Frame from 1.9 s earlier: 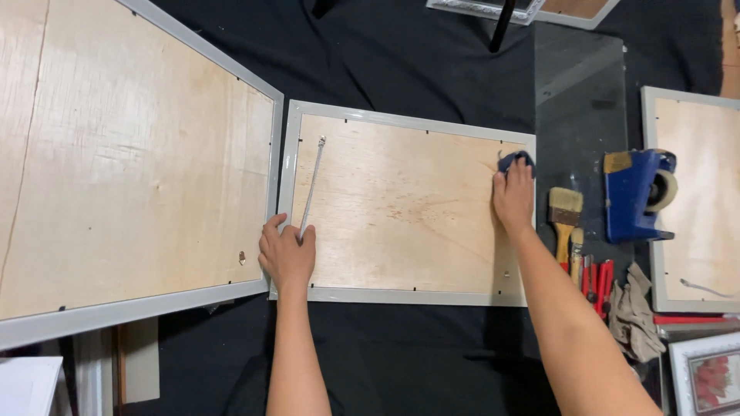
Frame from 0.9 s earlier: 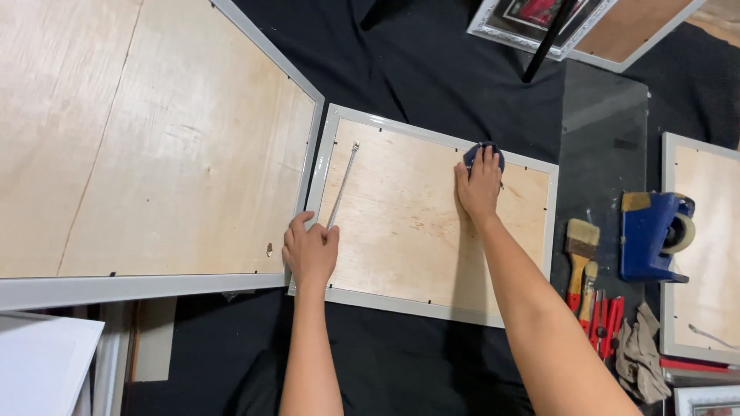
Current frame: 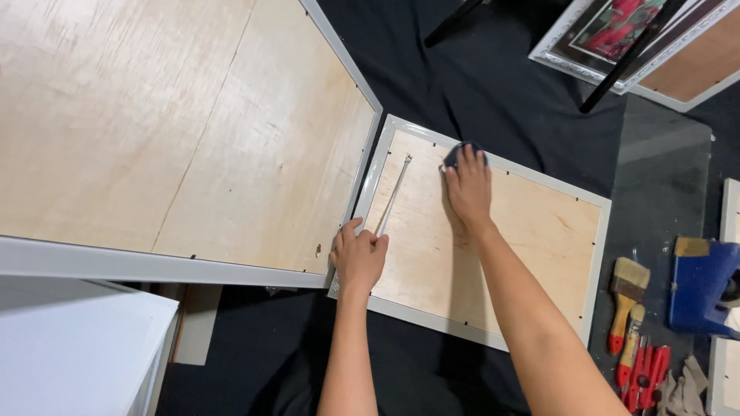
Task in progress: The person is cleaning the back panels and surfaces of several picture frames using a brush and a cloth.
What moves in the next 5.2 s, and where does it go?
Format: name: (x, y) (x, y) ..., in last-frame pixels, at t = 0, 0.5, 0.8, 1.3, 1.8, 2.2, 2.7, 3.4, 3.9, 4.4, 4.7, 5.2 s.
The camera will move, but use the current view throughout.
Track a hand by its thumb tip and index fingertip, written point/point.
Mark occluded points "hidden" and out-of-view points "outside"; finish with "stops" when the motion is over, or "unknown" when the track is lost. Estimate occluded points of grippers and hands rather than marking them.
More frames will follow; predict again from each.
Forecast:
dark blue cloth: (464, 156) (404, 223) (391, 188) (433, 153) (413, 192) (401, 143) (370, 257) (440, 293) (384, 275) (549, 343) (559, 320) (451, 305)
left hand: (385, 236)/(379, 244) (388, 233)/(382, 245) (386, 227)/(380, 242) (393, 237)/(385, 246) (403, 257)/(390, 244) (328, 204)/(332, 196) (327, 207)/(333, 202) (327, 268)/(338, 263) (370, 302)/(371, 306) (338, 267)/(341, 266) (347, 280)/(356, 273) (327, 256)/(334, 251)
right hand: (448, 167)/(458, 151) (402, 248)/(394, 225) (382, 210)/(376, 187) (422, 168)/(428, 151) (408, 213)/(402, 191) (382, 166)/(395, 142) (370, 285)/(356, 264) (430, 307)/(429, 295) (369, 313)/(363, 286) (555, 356)/(552, 347) (554, 329)/(573, 315) (448, 325)/(445, 298)

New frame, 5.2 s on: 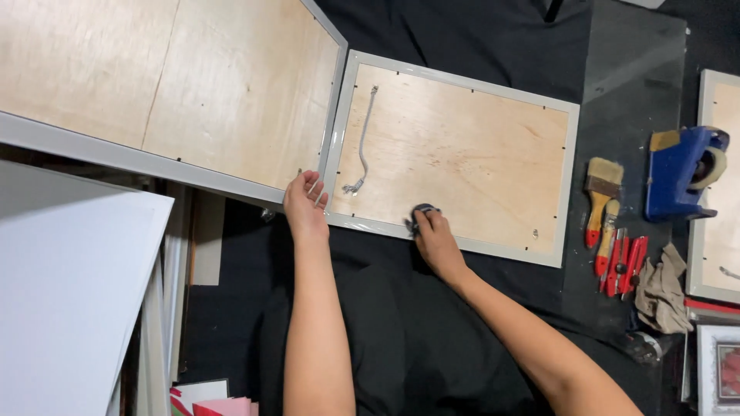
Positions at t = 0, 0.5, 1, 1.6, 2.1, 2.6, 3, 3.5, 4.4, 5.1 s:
dark blue cloth: (422, 216) (357, 207) (540, 230) (379, 161) (355, 165) (335, 152) (391, 165) (388, 158) (461, 152) (407, 136)
left hand: (301, 176)/(308, 173) (299, 177)/(307, 174) (346, 189)/(342, 182) (337, 179)/(324, 170) (326, 167)/(325, 172) (305, 158)/(310, 166) (312, 162)/(315, 171) (354, 167)/(344, 166) (375, 180)/(353, 179) (368, 180)/(356, 181)
right hand: (421, 234)/(416, 210) (362, 222)/(353, 213) (560, 220)/(563, 208) (376, 184)/(365, 162) (366, 183)/(347, 171) (337, 170)/(335, 155) (404, 168)/(398, 157) (393, 173)/(387, 156) (451, 178)/(454, 160) (408, 158)/(405, 143)

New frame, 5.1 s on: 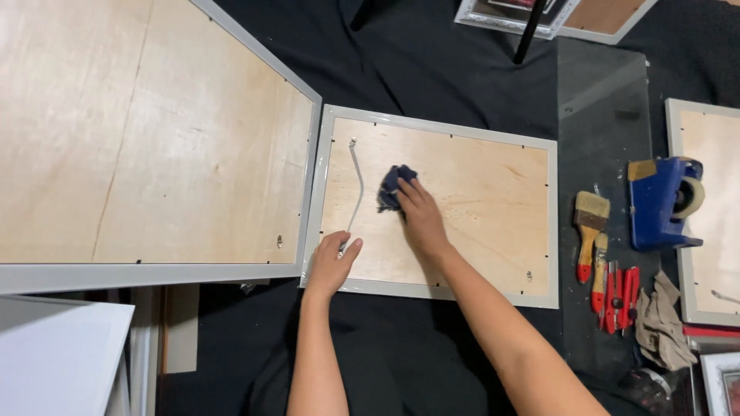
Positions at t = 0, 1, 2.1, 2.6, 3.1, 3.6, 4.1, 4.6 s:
dark blue cloth: (397, 186) (399, 150) (561, 156) (452, 214) (421, 230) (523, 250) (328, 249) (338, 114)
left hand: (361, 239)/(348, 237) (357, 237)/(350, 238) (352, 234)/(349, 237) (351, 235)/(347, 238) (333, 231)/(334, 230) (289, 235)/(298, 225) (285, 230)/(297, 222) (299, 232)/(310, 227)
right hand: (400, 208)/(396, 193) (395, 173)/(395, 156) (554, 166)/(558, 167) (456, 237)/(453, 228) (418, 248)/(416, 242) (507, 261)/(513, 261) (326, 270)/(318, 262) (347, 126)/(344, 112)

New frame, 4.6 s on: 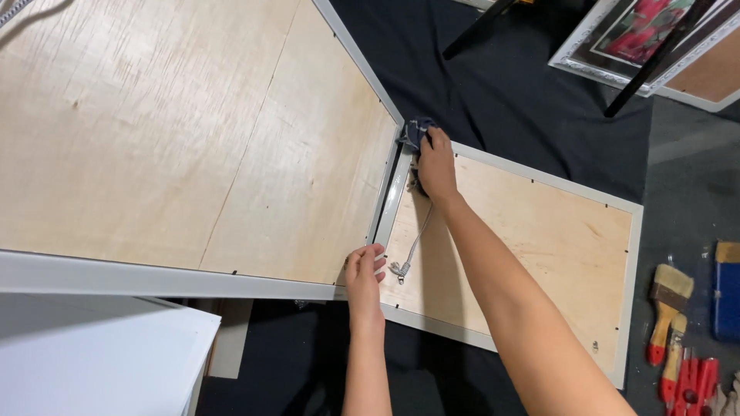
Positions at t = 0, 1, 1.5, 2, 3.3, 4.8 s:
dark blue cloth: (417, 136) (399, 195) (422, 193) (444, 191) (606, 202) (488, 330)
left hand: (371, 250)/(380, 246) (370, 252)/(379, 248) (366, 255)/(377, 250) (391, 254)/(394, 252) (401, 266)/(396, 263) (380, 291)/(380, 280)
right hand: (424, 149)/(423, 136) (398, 208)/(390, 194) (392, 338)/(386, 329) (436, 213)/(441, 189) (612, 214)/(606, 196) (473, 330)/(473, 335)

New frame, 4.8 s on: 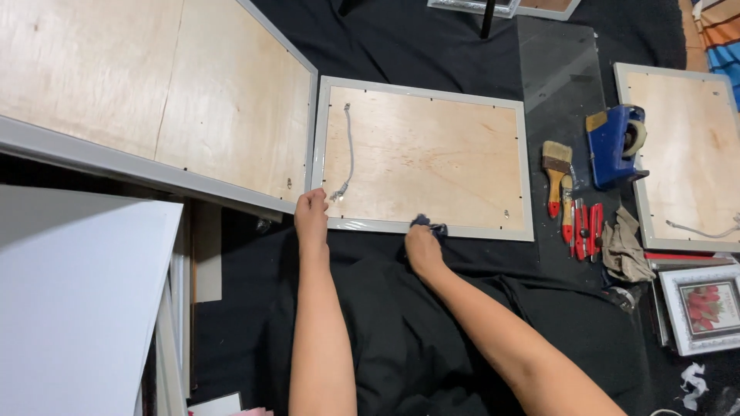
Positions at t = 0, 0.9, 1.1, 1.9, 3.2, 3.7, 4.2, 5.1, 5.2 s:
dark blue cloth: (429, 228) (505, 199) (424, 169) (402, 136) (418, 99) (507, 121) (376, 171) (525, 230) (524, 230)
left hand: (320, 193)/(322, 191) (348, 197)/(330, 184) (358, 196)/(338, 175) (357, 198)/(342, 176) (355, 202)/(344, 174) (353, 203)/(342, 176) (353, 199)/(344, 178) (319, 234)/(300, 226) (319, 231)/(300, 225)
right hand: (417, 231)/(419, 236) (501, 206)/(511, 194) (411, 187)/(418, 183) (390, 152)/(396, 155) (425, 115)/(419, 96) (506, 139)/(505, 119) (371, 195)/(370, 175) (519, 233)/(531, 227) (519, 230)/(530, 226)

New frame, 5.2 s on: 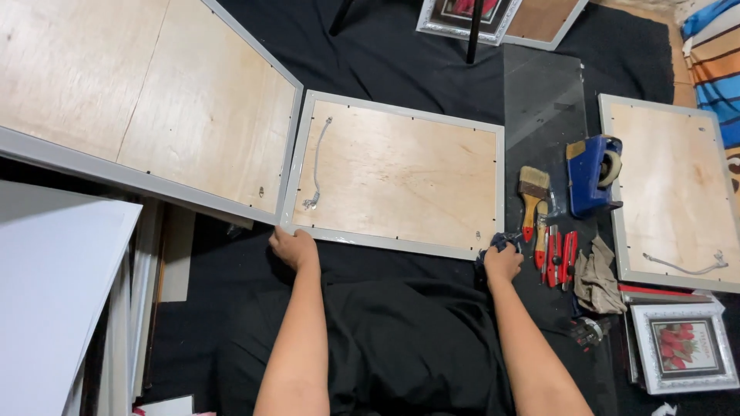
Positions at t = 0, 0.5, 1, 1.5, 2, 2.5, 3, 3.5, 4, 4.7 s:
dark blue cloth: (501, 246) (495, 268) (548, 272) (456, 216) (397, 220) (432, 214) (397, 222) (398, 206) (411, 209) (530, 253)
gray picture frame with plywood back: (400, 174) (404, 176) (416, 186) (417, 195) (405, 190) (402, 191) (398, 188) (404, 184) stops
left hand: (295, 234)/(278, 226) (289, 219)/(275, 227) (282, 210)/(298, 205) (299, 201)/(345, 219) (304, 197)/(337, 206) (295, 197)/(331, 206) (296, 195)/(330, 205) (305, 195)/(329, 207) (305, 196)/(324, 206) (301, 192)/(323, 203)
right hand: (495, 246)/(508, 242) (512, 240)/(520, 246) (565, 233)/(575, 241) (482, 201)/(479, 188) (396, 236)/(400, 218) (431, 199)/(440, 174) (376, 254)/(381, 224) (394, 235)/(385, 216) (385, 229)/(380, 213) (486, 254)/(484, 240)

